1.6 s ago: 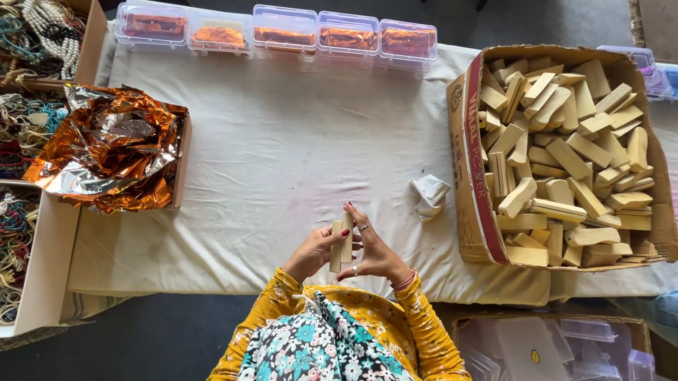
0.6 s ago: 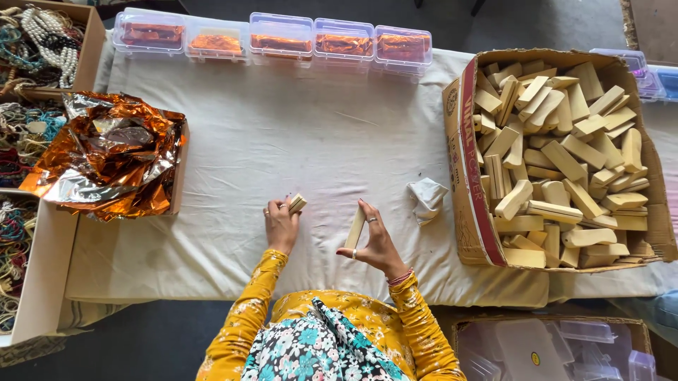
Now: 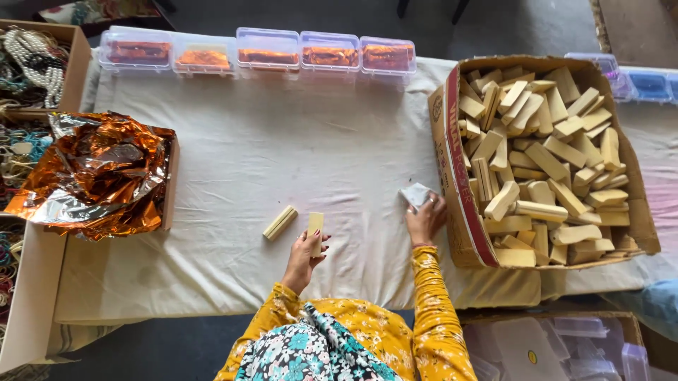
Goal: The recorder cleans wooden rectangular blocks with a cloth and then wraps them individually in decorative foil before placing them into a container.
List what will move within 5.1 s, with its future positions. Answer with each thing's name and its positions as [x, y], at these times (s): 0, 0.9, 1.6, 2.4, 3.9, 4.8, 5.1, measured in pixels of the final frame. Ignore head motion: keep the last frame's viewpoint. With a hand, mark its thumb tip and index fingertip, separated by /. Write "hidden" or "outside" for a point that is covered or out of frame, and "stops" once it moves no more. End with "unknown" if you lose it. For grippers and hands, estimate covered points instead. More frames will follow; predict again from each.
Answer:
pale wooden block: [315, 233] [324, 235] [314, 237] [316, 244] hidden [331, 202] [328, 202]
white wiping cloth: [417, 197] [363, 217] [345, 235] [336, 258] [335, 235] [323, 230] [336, 218]
left hand: [317, 233]/[320, 231] [322, 231]/[325, 225] [332, 234]/[321, 228] [324, 233]/[327, 226] [342, 230]/[349, 198] [324, 210]/[336, 190] [336, 220]/[348, 204]
right hand: [411, 206]/[430, 194] [375, 233]/[376, 216] [363, 232]/[344, 226] [341, 271]/[333, 244] [340, 242]/[337, 226] [332, 237]/[349, 196] [347, 220]/[361, 185]

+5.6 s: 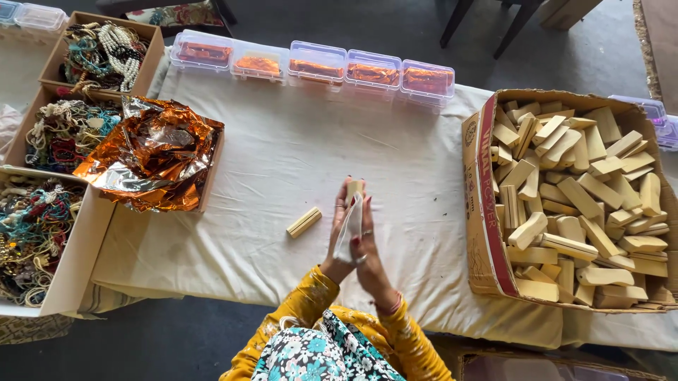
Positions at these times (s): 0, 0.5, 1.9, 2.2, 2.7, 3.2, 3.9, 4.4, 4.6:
pale wooden block: [354, 199] [363, 206] [369, 208] [369, 207] [367, 206] [365, 205] [361, 203] stops
white wiping cloth: [350, 228] [360, 226] [376, 219] [385, 212] [376, 210] [367, 218] [363, 215] [379, 203] [352, 222]
left hand: [353, 207]/[353, 184] [357, 214]/[363, 195] [364, 217]/[359, 193] [376, 226]/[378, 203] [365, 220]/[364, 196] [359, 212]/[358, 186] [357, 220]/[366, 202] [365, 220]/[378, 208] [348, 204]/[359, 188]
right hand: [364, 231]/[371, 200] [381, 214]/[386, 186] [388, 223]/[377, 206] [395, 217]/[379, 205] [381, 220]/[370, 212] [372, 227]/[367, 213] [376, 216]/[390, 187] [392, 207]/[395, 183] [363, 222]/[375, 197]

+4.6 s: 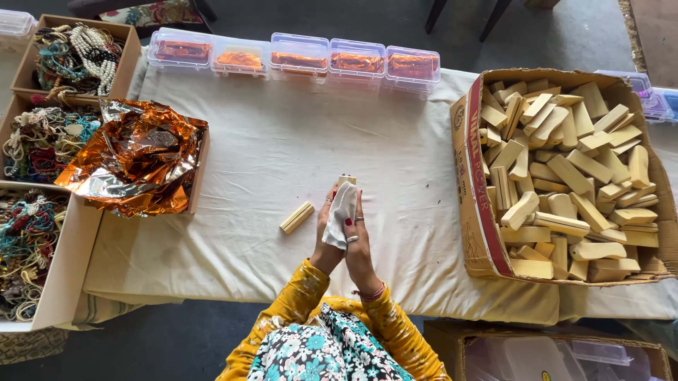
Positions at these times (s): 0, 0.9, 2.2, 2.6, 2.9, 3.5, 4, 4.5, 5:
white wiping cloth: [340, 216] [342, 208] [345, 208] [350, 209] [356, 220] [332, 223] [334, 210] [339, 188] [353, 190]
left hand: [336, 197]/[346, 180] [353, 218]/[343, 193] [334, 205]/[351, 192] [339, 201]/[345, 181] [349, 204]/[344, 185] [332, 194]/[345, 178] [329, 187]/[334, 170] [337, 192]/[354, 180] [332, 192]/[345, 173]
right hand: [351, 215]/[362, 188] [355, 210]/[362, 181] [349, 215]/[358, 189] [354, 218]/[361, 188] [363, 215]/[357, 203] [335, 223]/[336, 194] [333, 208]/[334, 176] [334, 192]/[344, 160] [331, 202]/[330, 171]

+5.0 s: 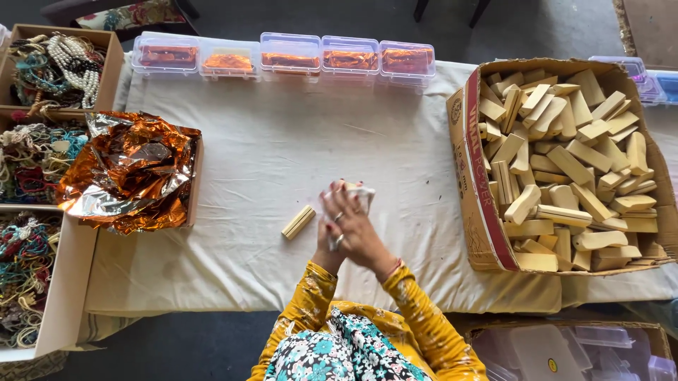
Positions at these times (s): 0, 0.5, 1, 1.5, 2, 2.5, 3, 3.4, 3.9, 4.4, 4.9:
pale wooden block: hidden hidden hidden [338, 190] [337, 193] [348, 201] [351, 194] hidden hidden hidden hidden
white wiping cloth: [356, 203] [341, 205] [345, 198] [326, 224] [328, 217] [352, 221] [340, 220] [327, 220] [331, 212] stops
left hand: [332, 203]/[344, 182] [335, 202]/[340, 181] [336, 200]/[352, 184] [329, 201]/[346, 186] [328, 201]/[337, 181] [341, 201]/[345, 182] [340, 200]/[348, 182] [333, 201]/[353, 190] [325, 201]/[344, 185] [311, 202]/[337, 187] [325, 199]/[341, 186]
right hand: [334, 217]/[331, 185] [348, 212]/[351, 183] [331, 221]/[336, 190] [345, 224]/[338, 195] [339, 230]/[338, 195] [357, 213]/[358, 187] [346, 223]/[352, 193] [337, 223]/[332, 193] [337, 208]/[336, 179] [329, 209]/[332, 178] [335, 200]/[339, 170]

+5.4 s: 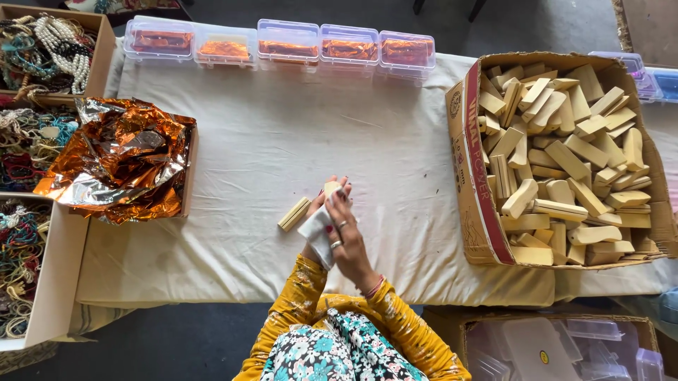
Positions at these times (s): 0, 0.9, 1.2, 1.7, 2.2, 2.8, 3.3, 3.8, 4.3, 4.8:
pale wooden block: [332, 197] [337, 200] [343, 202] [344, 202] [352, 205] [362, 200] [358, 198] [345, 199] [336, 200] [333, 191]
white wiping cloth: [319, 232] [335, 232] [343, 230] [340, 234] [344, 237] [360, 215] [355, 216] [345, 222] [352, 210] [331, 213]
left hand: [323, 194]/[333, 177] [330, 192]/[341, 170] [336, 194]/[347, 170] [337, 195]/[348, 170] [345, 199]/[358, 172] [354, 199]/[369, 175] [351, 196]/[366, 173] [339, 190]/[351, 168] [325, 186]/[333, 174] [319, 194]/[330, 175]
right hand: [332, 231]/[326, 203] [348, 227]/[342, 208] [357, 217]/[356, 205] [354, 220]/[357, 211] [359, 220]/[362, 213] [376, 200]/[378, 198] [376, 197]/[376, 197] [359, 210]/[361, 206] [368, 215]/[366, 209] [329, 242]/[321, 215]

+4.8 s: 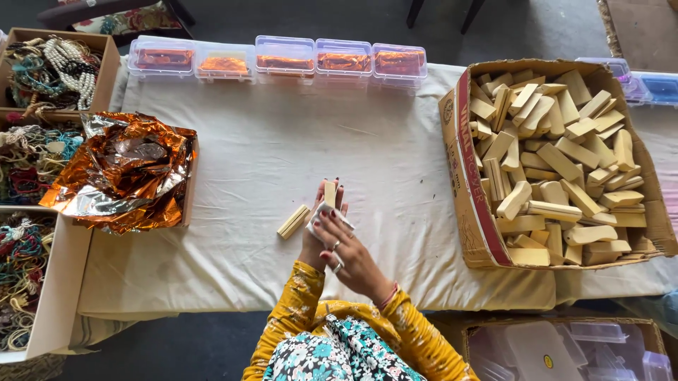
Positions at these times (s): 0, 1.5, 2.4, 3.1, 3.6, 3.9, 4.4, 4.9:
pale wooden block: [329, 199] [345, 217] [340, 217] [333, 204] [337, 194] [331, 200] [328, 204] [335, 197]
white wiping cloth: [326, 219] [348, 182] [344, 186] [319, 226] [319, 205] [317, 215] [370, 193] [330, 210]
left hand: [316, 202]/[326, 183] [336, 205]/[345, 186] [324, 202]/[335, 185] [317, 205]/[337, 193] [319, 203]/[343, 189] [316, 202]/[336, 184] [323, 202]/[321, 183] [322, 202]/[334, 193]
right hand: [325, 248]/[317, 221] [333, 224]/[339, 189] [330, 227]/[335, 193] [309, 260]/[317, 222] [312, 244]/[314, 205] [309, 254]/[317, 213] [379, 193]/[374, 182] [338, 227]/[329, 205]

